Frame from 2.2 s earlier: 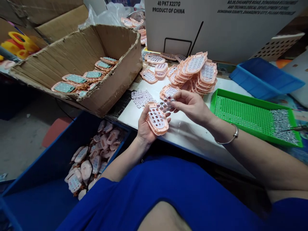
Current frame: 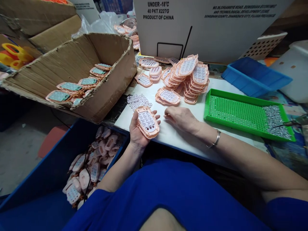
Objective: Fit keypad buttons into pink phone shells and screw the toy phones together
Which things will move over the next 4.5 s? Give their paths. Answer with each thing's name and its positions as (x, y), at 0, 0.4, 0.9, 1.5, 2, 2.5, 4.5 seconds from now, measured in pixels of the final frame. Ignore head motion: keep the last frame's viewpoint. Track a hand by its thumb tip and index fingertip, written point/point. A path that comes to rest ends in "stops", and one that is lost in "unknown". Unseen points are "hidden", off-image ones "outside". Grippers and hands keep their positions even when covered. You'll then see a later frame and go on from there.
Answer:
pink phone shell: (148, 123) (156, 121) (156, 119) (154, 120) (155, 123) (166, 96) (169, 96)
pink phone shell: hidden hidden hidden hidden hidden (151, 118) (134, 84)
white keypad button sheet: (147, 121) (156, 120) (156, 118) (154, 118) (155, 122) (165, 95) (168, 96)
left hand: (136, 109)/(149, 108) (147, 108)/(158, 107) (144, 108)/(158, 103) (143, 108)/(158, 106) (140, 106)/(159, 105) (138, 104)/(148, 103) (121, 72)/(132, 68)
right hand: (167, 115)/(166, 115) (165, 119)/(157, 118) (166, 132)/(158, 131) (159, 140)/(156, 128) (160, 128)/(158, 128) (174, 100)/(170, 106) (136, 82)/(139, 83)

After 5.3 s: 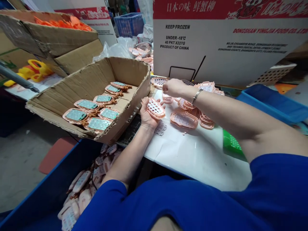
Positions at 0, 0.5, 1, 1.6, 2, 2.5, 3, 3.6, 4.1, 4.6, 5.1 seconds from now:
pink phone shell: hidden (164, 88) (160, 110) (144, 139) (151, 139) (178, 150) (195, 164) (175, 153) (166, 146) (169, 144) (180, 148)
white keypad button sheet: hidden hidden hidden (155, 126) (184, 143) (213, 154) (207, 173) (182, 156) (171, 149) (173, 147) (184, 151)
left hand: (146, 98)/(153, 98) (146, 98)/(153, 99) (150, 108)/(167, 107) (135, 135)/(145, 125) (143, 134)/(154, 126) (178, 147)/(183, 139) (204, 170)/(203, 154) (176, 151)/(183, 139) (163, 143)/(171, 133) (166, 140)/(173, 132) (178, 145)/(183, 136)
right hand: (164, 92)/(164, 92) (167, 82)/(165, 84) unknown

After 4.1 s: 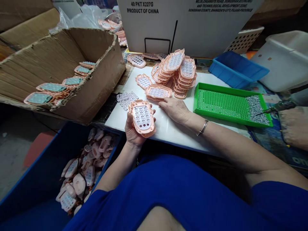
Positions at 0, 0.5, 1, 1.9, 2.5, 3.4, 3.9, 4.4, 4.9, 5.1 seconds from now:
pink phone shell: (143, 118) (146, 117) (155, 118) (152, 116) (156, 88) stops
pink phone shell: hidden hidden hidden hidden (145, 120) (129, 113) (164, 118) (160, 117) (149, 116) (148, 118)
white keypad button sheet: (142, 116) (146, 115) (155, 116) (152, 116) (155, 88) stops
left hand: (128, 107)/(142, 102) (133, 106)/(145, 101) (146, 109)/(154, 104) (143, 108)/(152, 106) (132, 106)/(145, 105) (116, 100)/(131, 99) (156, 103)/(164, 98) (147, 102)/(160, 98) (135, 101)/(152, 98) (135, 104)/(152, 98)
right hand: (162, 106)/(160, 107) (166, 112)/(163, 112) (158, 118)/(158, 119) (155, 134)/(153, 129) (165, 92)/(160, 95) (160, 84)/(153, 87) outside unknown

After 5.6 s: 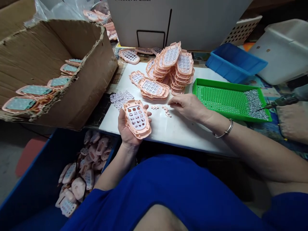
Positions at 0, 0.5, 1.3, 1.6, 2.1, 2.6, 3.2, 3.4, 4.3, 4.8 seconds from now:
pink phone shell: (137, 119) (142, 117) (136, 119) (135, 118) (126, 121) (120, 124) (118, 125) (124, 123) (146, 122) (148, 124)
white keypad button sheet: hidden hidden hidden hidden hidden hidden (113, 87) (121, 93) (150, 117) (144, 120)
left hand: (119, 106)/(138, 99) (128, 106)/(143, 99) (117, 110)/(133, 102) (118, 110)/(137, 101) (108, 113)/(128, 108) (101, 116)/(116, 108) (102, 118)/(113, 110) (108, 116)/(119, 108) (131, 111)/(146, 108) (133, 113)/(143, 109)
right hand: (171, 105)/(167, 107) (161, 109)/(159, 108) (144, 118)/(143, 119) (138, 129)/(137, 130) (131, 140)/(128, 133) (122, 129)/(119, 126) (114, 84)/(115, 91) (120, 89)/(122, 92) (150, 113)/(152, 116) (143, 117)/(138, 112)

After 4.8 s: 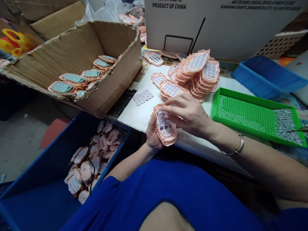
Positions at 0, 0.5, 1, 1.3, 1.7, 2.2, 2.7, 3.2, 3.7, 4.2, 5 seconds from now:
pink phone shell: hidden hidden hidden hidden hidden (159, 118) (142, 116) (125, 119) (135, 118) (155, 120) (152, 125)
pink phone shell: (165, 124) (165, 123) (164, 124) (162, 120) (161, 113) (160, 107) (174, 87) stops
white keypad button sheet: (163, 119) (162, 118) (162, 119) (162, 118) (161, 112) (160, 107) (174, 86) stops
white keypad button sheet: (145, 96) (145, 96) (145, 96) (145, 96) (145, 96) (145, 96) (145, 96) (141, 97) (148, 93) (152, 111) (151, 123)
left hand: (153, 111)/(164, 109) (154, 112)/(163, 108) (151, 111)/(164, 106) (149, 106)/(169, 108) (144, 99)/(168, 103) (140, 98)/(162, 97) (122, 102)/(142, 101) (105, 107)/(123, 103) (119, 105)/(132, 102) (132, 102)/(155, 99) (135, 107)/(152, 106)
right hand: (165, 116)/(159, 111) (167, 123)/(160, 118) (169, 132)/(161, 129) (167, 136)/(164, 130) (166, 126)/(167, 127) (168, 114)/(173, 118) (181, 93)/(181, 97) (149, 96)/(147, 99) (154, 90)/(149, 93) (161, 111)/(156, 109) (165, 129)/(157, 127)

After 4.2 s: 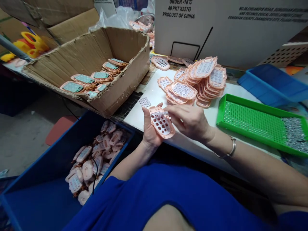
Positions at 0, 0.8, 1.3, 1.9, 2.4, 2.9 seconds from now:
pink phone shell: (162, 123) (158, 128) (162, 124) (163, 123) (167, 123) (175, 123)
white keypad button sheet: (160, 114) (158, 126) (162, 123) (163, 122) (166, 122) (175, 122)
left hand: (141, 104)/(163, 102) (143, 109)/(159, 109) (146, 106)/(163, 106) (147, 107)/(164, 104) (153, 105)/(169, 106) (161, 104)/(178, 103)
right hand: (170, 114)/(164, 112) (172, 132)/(164, 129) (189, 122)/(189, 125) (186, 134)/(183, 135) (194, 132)/(187, 130) (180, 136)/(178, 134)

